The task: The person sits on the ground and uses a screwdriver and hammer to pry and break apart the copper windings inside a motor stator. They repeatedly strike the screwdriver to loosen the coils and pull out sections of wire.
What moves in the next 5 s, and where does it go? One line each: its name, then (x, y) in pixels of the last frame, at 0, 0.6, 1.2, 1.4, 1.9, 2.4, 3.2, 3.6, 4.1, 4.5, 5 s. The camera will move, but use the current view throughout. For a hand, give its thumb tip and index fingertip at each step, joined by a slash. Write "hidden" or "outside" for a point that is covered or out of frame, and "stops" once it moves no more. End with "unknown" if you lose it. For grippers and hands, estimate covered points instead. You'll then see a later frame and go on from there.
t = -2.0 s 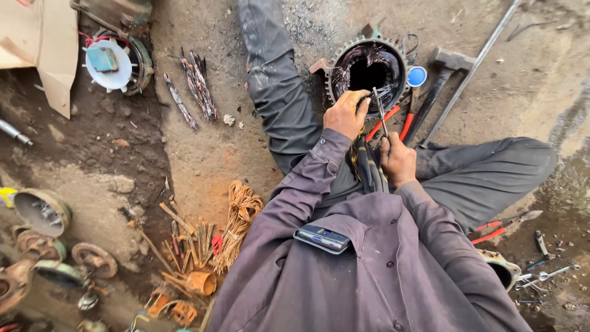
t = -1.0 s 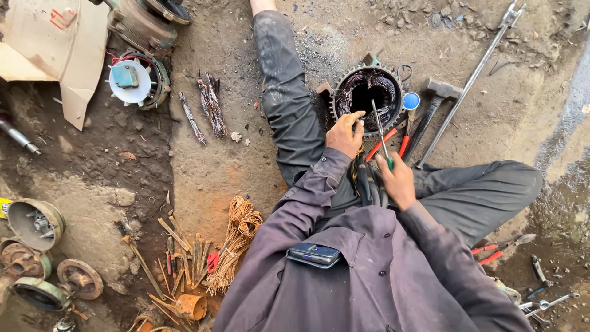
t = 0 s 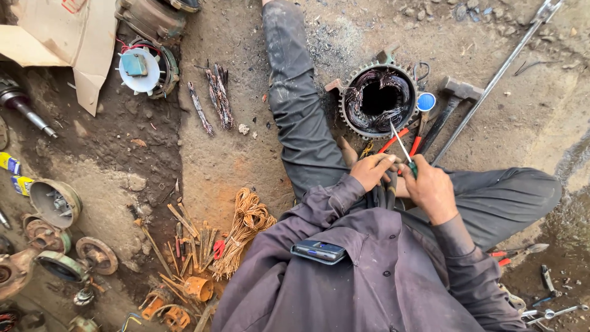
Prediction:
green-handled screwdriver: (405, 152) (386, 134) (385, 136) (386, 134) (388, 134) (389, 133) (388, 134) (388, 134) (386, 143) (380, 151) (434, 124)
black-handled sledge hammer: (449, 110) (449, 110) (446, 110) (452, 109) (424, 131) (420, 135) (421, 147) (426, 130) (441, 155) (462, 122) (462, 109)
left hand: (391, 158)/(397, 159) (398, 149)/(403, 153) (400, 149)/(398, 155) (400, 150)/(396, 158) (403, 149)/(396, 154) (400, 152)/(393, 150) (400, 151)/(395, 148) (400, 151)/(396, 149) (395, 159)/(393, 160) (368, 167)/(376, 173) (438, 139)/(428, 130)
right hand: (400, 166)/(412, 166) (386, 153)/(396, 144) (418, 135)/(436, 134) (431, 124)/(430, 126) (419, 155)/(429, 154) (419, 160)/(429, 158) (414, 167)/(424, 162) (427, 160)/(433, 161) (443, 186)/(444, 194) (445, 136)/(444, 146) (446, 133)/(439, 130)

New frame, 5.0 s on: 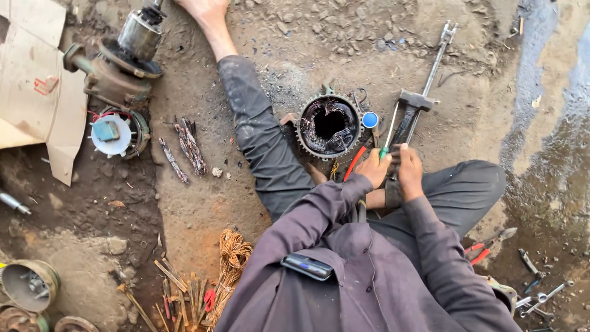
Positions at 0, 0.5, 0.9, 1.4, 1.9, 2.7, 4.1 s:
green-handled screwdriver: (388, 138) (408, 140) (375, 156) (428, 126) (375, 84) (389, 179) (359, 171)
motor stator with copper windings: (329, 124) (329, 124) (329, 124) (329, 124) (326, 122) (341, 132) (342, 131)
left hand: (394, 151)/(385, 145) (333, 165)/(334, 157) (290, 142)/(284, 127) (284, 97)/(280, 87) (291, 103)/(297, 92) (317, 156)/(310, 141) (315, 161)/(311, 146)
right hand: (400, 145)/(395, 144) (405, 152)/(404, 146) (385, 174)/(386, 160) (409, 143)/(412, 139) (366, 100)/(374, 92) (399, 194)/(396, 180) (364, 194)/(367, 176)

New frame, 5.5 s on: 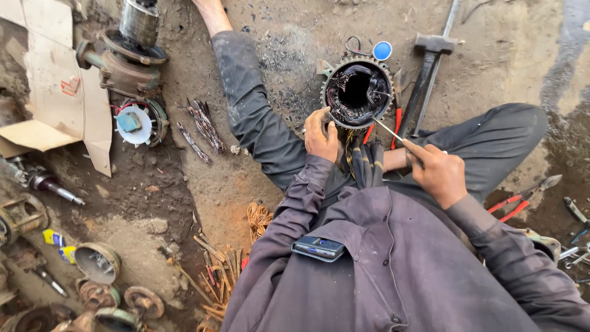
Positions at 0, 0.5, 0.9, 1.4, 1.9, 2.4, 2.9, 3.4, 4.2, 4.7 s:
green-handled screwdriver: (398, 138) (389, 138) (391, 143) (377, 144) (373, 143) (388, 147) (366, 147) (357, 131) (365, 132) (375, 137)
left hand: (332, 124)/(327, 109) (325, 130)/(320, 115) (327, 128)/(321, 114) (322, 130)/(316, 116) (343, 128)/(332, 105) (339, 120)/(339, 82) (332, 104)/(332, 89) (319, 114)/(316, 102) (320, 97)/(320, 88) (321, 94)/(307, 81)
right hand: (409, 155)/(404, 140) (400, 155)/(395, 140) (403, 165)/(395, 146) (391, 165)/(383, 147) (387, 165)/(382, 144) (391, 163)/(393, 147) (372, 167)/(374, 151) (355, 146)/(364, 132) (364, 145)/(365, 133) (383, 149)/(380, 132)

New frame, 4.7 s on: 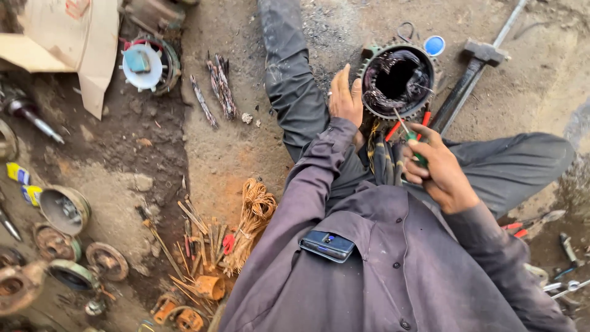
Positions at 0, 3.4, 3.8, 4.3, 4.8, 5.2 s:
green-handled screwdriver: (408, 134) (402, 142) (388, 132) (378, 124) (380, 109) (403, 103)
motor stator with copper windings: (396, 82) (401, 104) (401, 86) (400, 77) (399, 75) (376, 27)
left hand: (359, 78)/(348, 62) (374, 101)/(373, 93) (367, 81)/(362, 66) (357, 84)/(359, 74) (350, 83)/(354, 70) (342, 61)/(343, 49)
right hand: (415, 147)/(413, 130) (401, 160)/(404, 144) (377, 148)/(377, 149) (342, 154)/(354, 153) (339, 142)/(354, 145) (461, 52)/(463, 41)

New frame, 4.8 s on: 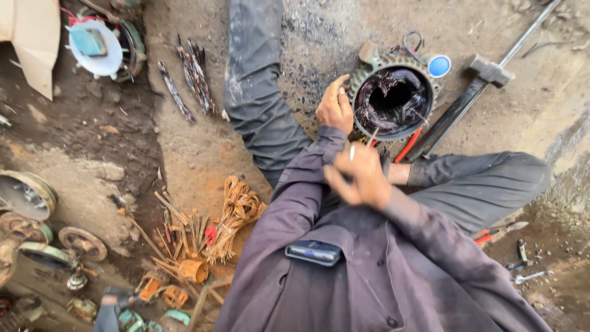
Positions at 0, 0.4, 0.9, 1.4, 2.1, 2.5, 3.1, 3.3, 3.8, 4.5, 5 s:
green-handled screwdriver: (371, 141) (394, 138) (424, 134) (457, 129) (451, 191) (446, 179) (447, 183) (453, 182) (447, 182) (440, 182) hidden
motor stator with copper windings: (393, 100) (374, 50) (374, 50) (374, 50) (368, 62) (372, 67) (377, 73) (375, 73) (366, 69) (368, 66) hidden
left hand: (339, 88)/(344, 74) (332, 67)/(334, 53) outside (379, 81)/(375, 77) (394, 92)/(409, 49) (376, 91)/(384, 56) (435, 18)/outside (369, 67)/(418, 42) (379, 76)/(418, 64) (361, 77)/(410, 56) (395, 61)/(402, 52)
right hand: (325, 172)/(341, 176) (460, 82)/(463, 68) (367, 118)/(382, 100) (528, 140)/(493, 155) (507, 205)/(480, 210) (498, 185)/(475, 190) (490, 185)/(473, 193) (495, 181)/(475, 189) (484, 177)/(468, 186) (467, 174)/(452, 183) (456, 146)/(443, 153)

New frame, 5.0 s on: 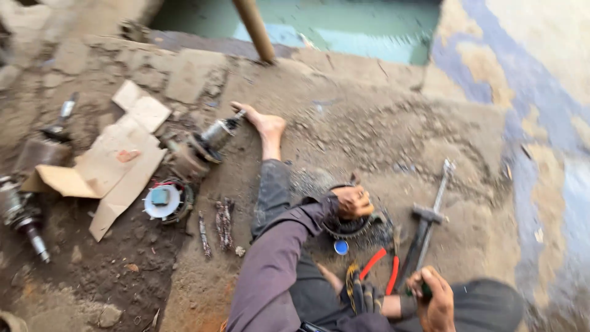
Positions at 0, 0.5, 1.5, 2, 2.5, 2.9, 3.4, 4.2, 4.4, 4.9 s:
green-handled screwdriver: hidden hidden (368, 255) (362, 267) (370, 278) (379, 268) (384, 271) (362, 249) (374, 259) (386, 261)
left hand: (363, 211)/(366, 205) (370, 207)/(384, 197) (362, 254)/(376, 257) (361, 257)/(372, 269) (370, 263)/(379, 278) (377, 256)/(389, 267) (385, 257)/(397, 269) (365, 247)/(373, 255) (363, 259)/(369, 260) (358, 257)/(361, 255)
right hand: (428, 274)/(421, 281) (434, 270)/(428, 283) (406, 260)/(399, 285) (378, 278)/(375, 276) (370, 297)/(372, 281) (384, 287)/(382, 272) (390, 286)/(392, 275) (366, 269)/(369, 257) (379, 278)/(381, 265) (395, 280)/(393, 266)

